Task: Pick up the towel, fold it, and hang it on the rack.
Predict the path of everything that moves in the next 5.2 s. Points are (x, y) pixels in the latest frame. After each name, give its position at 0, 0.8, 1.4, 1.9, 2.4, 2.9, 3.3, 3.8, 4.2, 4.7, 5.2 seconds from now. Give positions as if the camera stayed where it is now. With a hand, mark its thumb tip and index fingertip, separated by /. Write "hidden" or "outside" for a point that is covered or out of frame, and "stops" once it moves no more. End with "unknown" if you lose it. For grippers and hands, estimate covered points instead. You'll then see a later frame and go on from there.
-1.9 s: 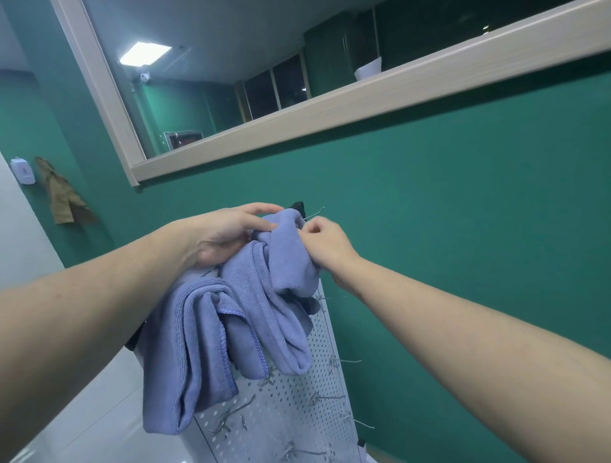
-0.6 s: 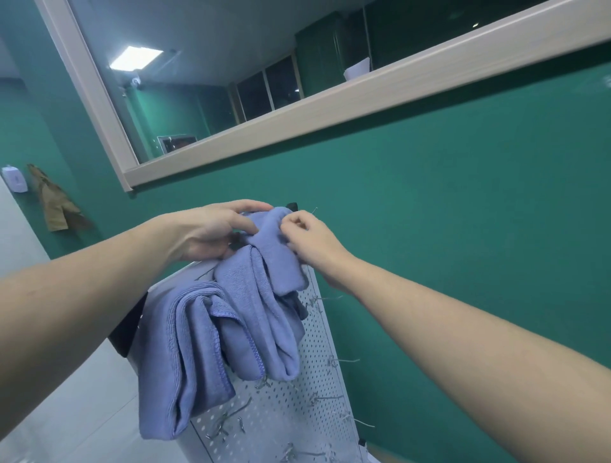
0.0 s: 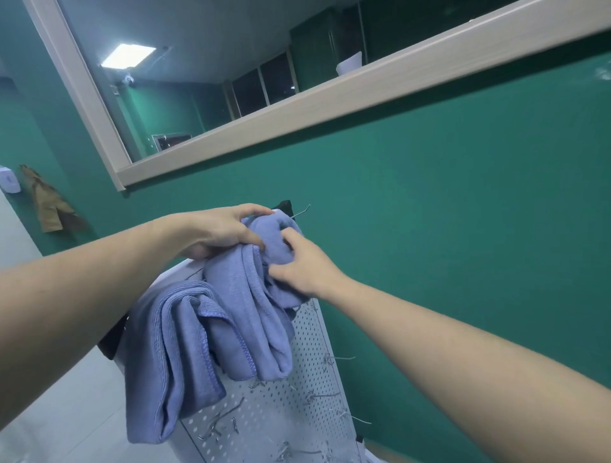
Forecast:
lavender-blue towel: (280, 253) (285, 259) (303, 280) stops
left hand: (266, 251)/(279, 220) (266, 256)/(278, 236) (343, 262)/(351, 247) (516, 442)/(507, 414) outside outside outside outside (544, 447)/(560, 449) (579, 394)/(586, 393) outside
right hand: (273, 268)/(277, 252) (271, 269)/(286, 242) (351, 345)/(364, 303) (548, 455)/(553, 429) outside outside outside outside outside outside outside

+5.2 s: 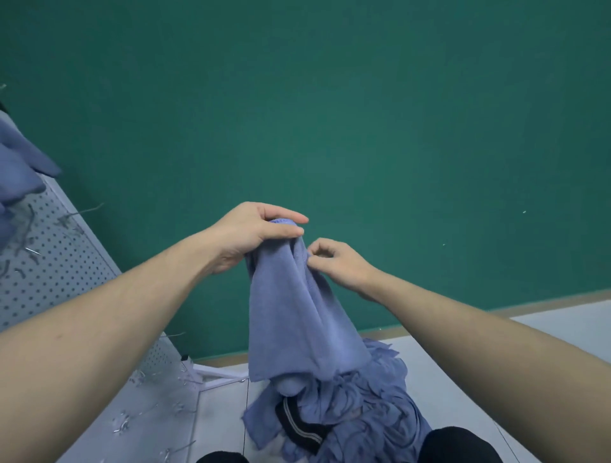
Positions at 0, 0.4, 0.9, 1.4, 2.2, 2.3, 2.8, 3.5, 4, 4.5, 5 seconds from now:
lavender-blue towel: (296, 310) (301, 316) (315, 335) (342, 323) (289, 304) (294, 309) (297, 312) (326, 338) (346, 353) (330, 362) (338, 371)
left hand: (303, 232)/(309, 223) (273, 233)/(277, 230) (296, 303)/(299, 228) (306, 217)/(297, 223) (275, 200)/(298, 181) (285, 203)/(296, 184) (228, 193)/(215, 188) (252, 196)/(249, 196) (317, 177)/(316, 185) (318, 172)/(312, 182) (294, 179)/(284, 183)
right hand: (309, 262)/(306, 262) (320, 285)/(329, 293) (325, 231)/(309, 243) (317, 252)/(324, 263) (338, 226)/(337, 235) (340, 222)/(340, 233) (381, 228)/(382, 229) (360, 201)/(379, 202) (315, 166)/(311, 184) (325, 151)/(327, 174) (334, 159)/(342, 169)

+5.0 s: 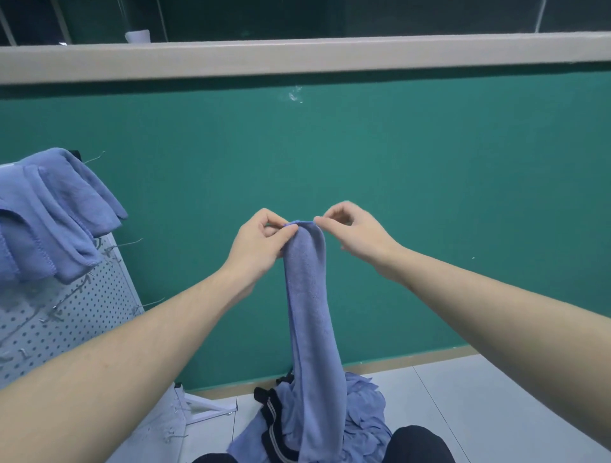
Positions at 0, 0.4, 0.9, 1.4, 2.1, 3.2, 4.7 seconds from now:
lavender-blue towel: (316, 339) (308, 340) (302, 343) (311, 339) (319, 324) (305, 327) (313, 344)
left hand: (293, 228)/(288, 230) (297, 227)/(288, 231) (282, 230)/(277, 236) (275, 229)/(272, 237) (310, 282)/(315, 272) (270, 245)/(273, 246) (277, 272)/(283, 274)
right hand: (317, 218)/(321, 223) (314, 259)/(323, 260) (322, 259)/(333, 261) (327, 242)/(334, 224) (327, 216)/(317, 224) (313, 269)/(317, 272) (337, 278)/(343, 262)

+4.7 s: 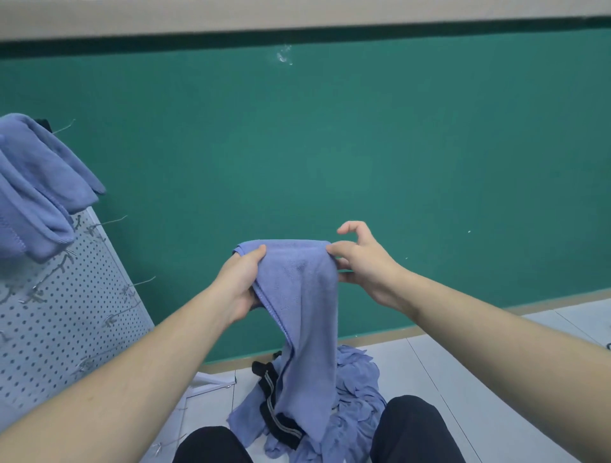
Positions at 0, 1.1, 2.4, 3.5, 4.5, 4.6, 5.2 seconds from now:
lavender-blue towel: (305, 320) (314, 330) (311, 335) (306, 336) (315, 315) (307, 315) (321, 306)
left hand: (268, 247)/(274, 250) (258, 254)/(267, 256) (295, 281)/(301, 264) (278, 273)/(292, 268) (284, 229)/(280, 232) (281, 228)/(280, 231) (288, 262)/(279, 262)
right hand: (330, 253)/(336, 236) (323, 268)/(320, 245) (344, 262)/(335, 264) (329, 276)/(328, 272) (317, 231)/(316, 243) (318, 241)/(317, 236) (318, 245)/(325, 238)

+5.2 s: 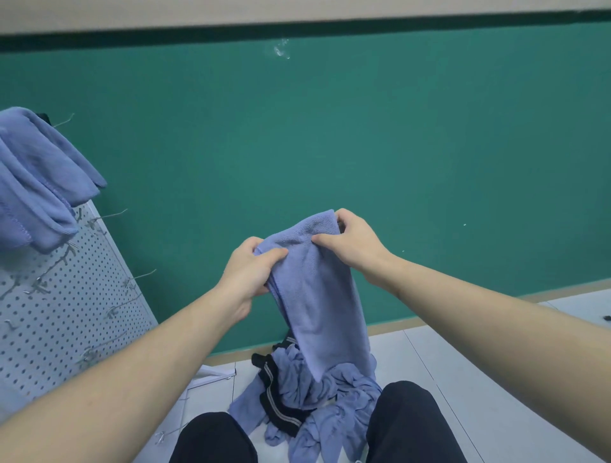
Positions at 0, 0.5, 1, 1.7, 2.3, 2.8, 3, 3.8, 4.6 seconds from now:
lavender-blue towel: (318, 294) (299, 310) (304, 289) (319, 296) (292, 270) (255, 211) (234, 202) (161, 152) (111, 120)
left hand: (285, 252)/(277, 251) (289, 242)/(279, 245) (283, 226)/(282, 226) (299, 225)/(307, 222) (282, 211)/(280, 201) (211, 172)/(192, 157) (231, 204)/(222, 183) (173, 135)/(181, 150) (85, 97)/(102, 82)
right hand: (315, 235)/(321, 229) (295, 240)/(307, 242) (298, 234)/(285, 236) (306, 235)/(308, 225) (282, 227)/(291, 217) (245, 212)/(249, 212) (221, 204)/(222, 209) (171, 134)/(175, 133) (131, 104)/(120, 100)

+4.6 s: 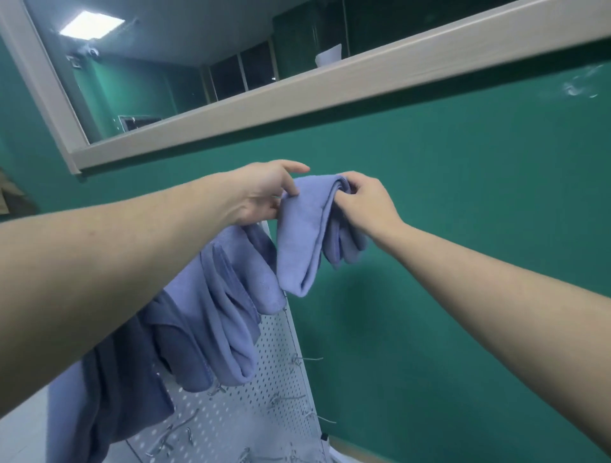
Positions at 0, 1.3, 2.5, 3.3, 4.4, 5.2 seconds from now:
lavender-blue towel: (313, 227) (285, 239) (281, 233) hidden hidden hidden
left hand: (292, 194)/(312, 173) (266, 216)/(264, 212) (408, 302)/(401, 293) outside outside outside
right hand: (336, 194)/(325, 189) (267, 229)/(280, 215) (427, 325)/(432, 308) outside outside outside

